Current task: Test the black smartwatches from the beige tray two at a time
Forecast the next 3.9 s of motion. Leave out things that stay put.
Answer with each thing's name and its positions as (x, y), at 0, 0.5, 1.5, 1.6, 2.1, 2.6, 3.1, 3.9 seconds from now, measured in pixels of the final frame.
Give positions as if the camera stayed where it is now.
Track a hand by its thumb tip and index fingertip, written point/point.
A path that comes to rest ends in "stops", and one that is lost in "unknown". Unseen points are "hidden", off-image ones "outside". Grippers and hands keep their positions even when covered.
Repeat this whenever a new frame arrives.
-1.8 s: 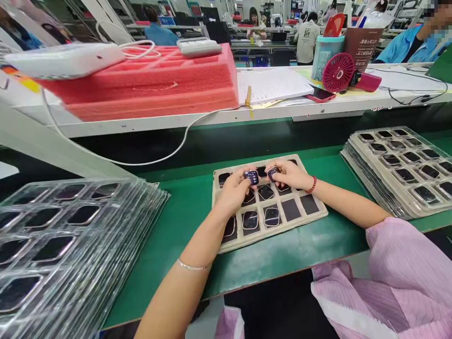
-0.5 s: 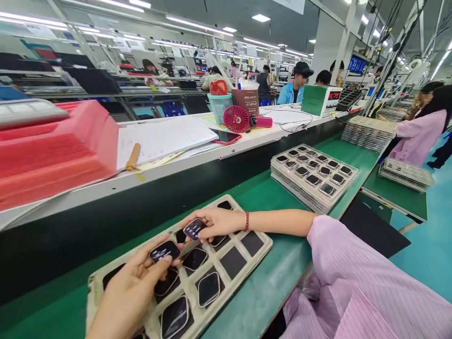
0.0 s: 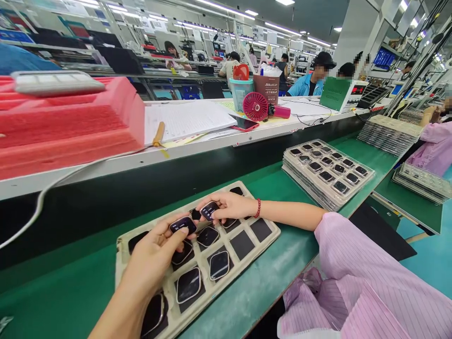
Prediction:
left hand: (195, 226)/(191, 216) (195, 226)/(196, 219) (191, 228)/(194, 216) (193, 231)/(192, 214) (189, 232)/(189, 211) (190, 239)/(188, 213) (190, 236)/(188, 213) (184, 227)/(191, 217)

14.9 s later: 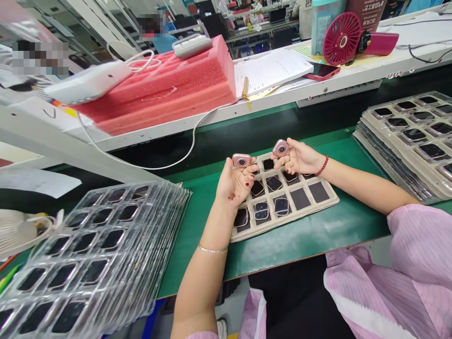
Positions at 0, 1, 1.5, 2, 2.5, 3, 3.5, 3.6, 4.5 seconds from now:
black smartwatch: (242, 161) (260, 171) (261, 172) (261, 172) (260, 172) (260, 171) (250, 174) (247, 204) (259, 169)
black smartwatch: (281, 148) (279, 165) (280, 165) (279, 165) (279, 165) (279, 165) (280, 165) (281, 163) hidden
left hand: (230, 156)/(254, 160) (266, 176)/(265, 162) (266, 176)/(265, 162) (266, 174)/(265, 164) (265, 176)/(265, 164) (264, 178)/(265, 162) (249, 190)/(260, 168) (228, 231)/(262, 187) (268, 174)/(264, 162)
right hand: (284, 140)/(272, 158) (279, 174)/(271, 167) stops

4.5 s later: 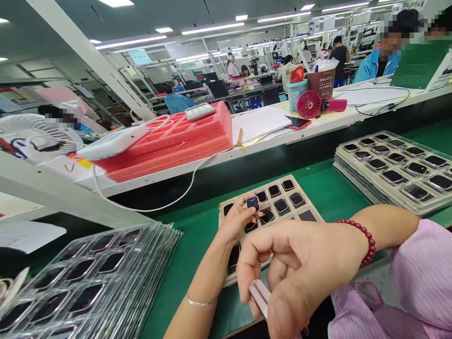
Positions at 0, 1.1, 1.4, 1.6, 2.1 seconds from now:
black smartwatch: (252, 203) (247, 205) (241, 203) (236, 204) (224, 209)
black smartwatch: (261, 297) (269, 195) (264, 192) (264, 191) (266, 187)
left hand: (260, 207)/(256, 196) (251, 204)/(251, 198) (247, 211)/(243, 194) unknown

